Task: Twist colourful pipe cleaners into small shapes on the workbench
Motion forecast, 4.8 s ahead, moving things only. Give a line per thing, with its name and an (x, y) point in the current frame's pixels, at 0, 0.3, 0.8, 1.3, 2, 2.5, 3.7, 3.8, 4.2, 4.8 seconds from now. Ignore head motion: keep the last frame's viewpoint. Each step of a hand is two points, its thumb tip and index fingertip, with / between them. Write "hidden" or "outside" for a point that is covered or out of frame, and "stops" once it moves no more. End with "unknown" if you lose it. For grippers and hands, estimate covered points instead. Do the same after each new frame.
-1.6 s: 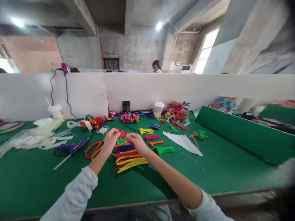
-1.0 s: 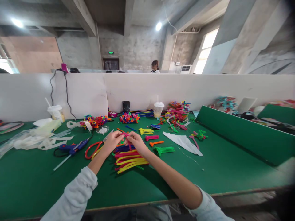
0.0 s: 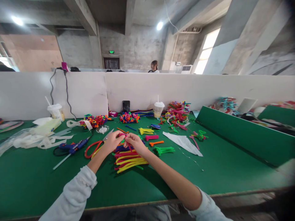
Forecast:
pink pipe cleaner: (125, 137) (128, 140) (126, 137) (129, 143) (126, 136) (129, 142) (129, 142) (127, 137) (125, 135) (125, 139)

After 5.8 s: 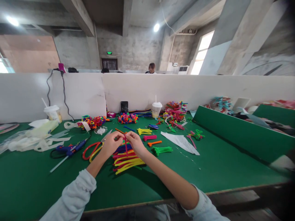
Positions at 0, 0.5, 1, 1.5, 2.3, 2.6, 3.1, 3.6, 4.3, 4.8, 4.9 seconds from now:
pink pipe cleaner: (126, 142) (123, 142) (124, 137) (124, 142) (120, 133) (122, 132) (149, 131) (149, 137) stops
left hand: (122, 138)/(124, 139) (122, 136)/(122, 133) (122, 135)/(123, 133) (122, 134)/(122, 132) (113, 129)/(111, 128) (115, 131)/(113, 128) (117, 135)/(118, 134) (118, 137)/(120, 137) (120, 145)/(121, 147) (118, 141)/(120, 141) (118, 141)/(120, 142)
right hand: (126, 135)/(127, 138) (126, 135)/(128, 138) (126, 136)/(128, 139) (126, 134)/(126, 137) (126, 135)/(128, 140) (132, 130)/(133, 134) (156, 130)/(157, 133) (155, 136)/(157, 137) (128, 141)/(127, 143) (127, 142)/(126, 142) (126, 143)/(126, 144)

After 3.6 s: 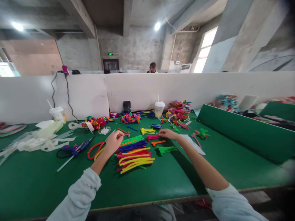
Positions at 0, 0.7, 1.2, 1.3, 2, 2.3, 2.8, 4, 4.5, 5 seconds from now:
left hand: (122, 137)/(124, 137) (124, 145)/(124, 147) (122, 140)/(124, 141) (122, 141)/(124, 141) (122, 141)/(122, 142) (121, 137)/(122, 139) (125, 135)/(124, 136) (127, 137)/(127, 140) stops
right hand: (159, 136)/(160, 137) (132, 141)/(130, 143) (131, 142)/(130, 142) (130, 143)/(130, 144) (131, 139)/(129, 139) (132, 136)/(130, 139) (127, 138)/(129, 143) stops

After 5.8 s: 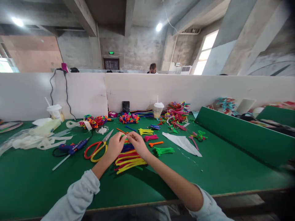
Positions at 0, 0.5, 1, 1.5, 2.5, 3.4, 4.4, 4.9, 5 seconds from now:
green pipe cleaner: (127, 138) (131, 144) (127, 138) (131, 145) (127, 138) (131, 145) stops

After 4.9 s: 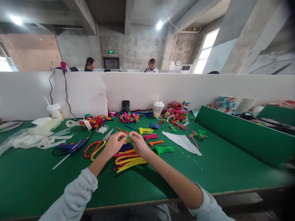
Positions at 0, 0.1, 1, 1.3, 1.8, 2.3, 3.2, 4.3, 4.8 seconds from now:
green pipe cleaner: (132, 144) (131, 143) (128, 144) (127, 144) (127, 142) (124, 135) (151, 127) (162, 146) (164, 148)
left hand: (126, 137)/(128, 138) (126, 138)/(128, 140) (125, 136)/(127, 133) (125, 135)/(127, 133) (123, 133)/(123, 132) (120, 130)/(117, 128) (120, 134)/(122, 132) (121, 137)/(124, 137) (122, 137)/(125, 138)
right hand: (129, 135)/(131, 138) (129, 136)/(130, 138) (129, 136)/(130, 139) (128, 136)/(129, 139) (126, 137)/(129, 142) (128, 137)/(130, 141) (153, 128)/(155, 131) (169, 145)/(171, 147) (166, 141)/(168, 142)

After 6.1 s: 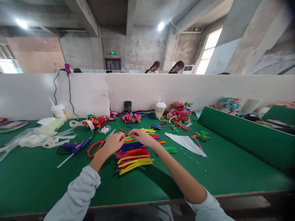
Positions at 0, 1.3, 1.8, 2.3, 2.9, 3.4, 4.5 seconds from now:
yellow pipe cleaner: (127, 134) (127, 136) (131, 142) (127, 140) (132, 143) (133, 144) (129, 146)
left hand: (124, 138)/(125, 140) (126, 135)/(126, 137) (127, 136)/(128, 138) (127, 137)/(126, 141) (128, 138)/(129, 140) (128, 137)/(129, 140) (127, 136)/(128, 135)
right hand: (132, 136)/(130, 137) (129, 138)/(129, 142) (129, 137)/(129, 140) (128, 140)/(129, 143) (129, 138)/(129, 139) stops

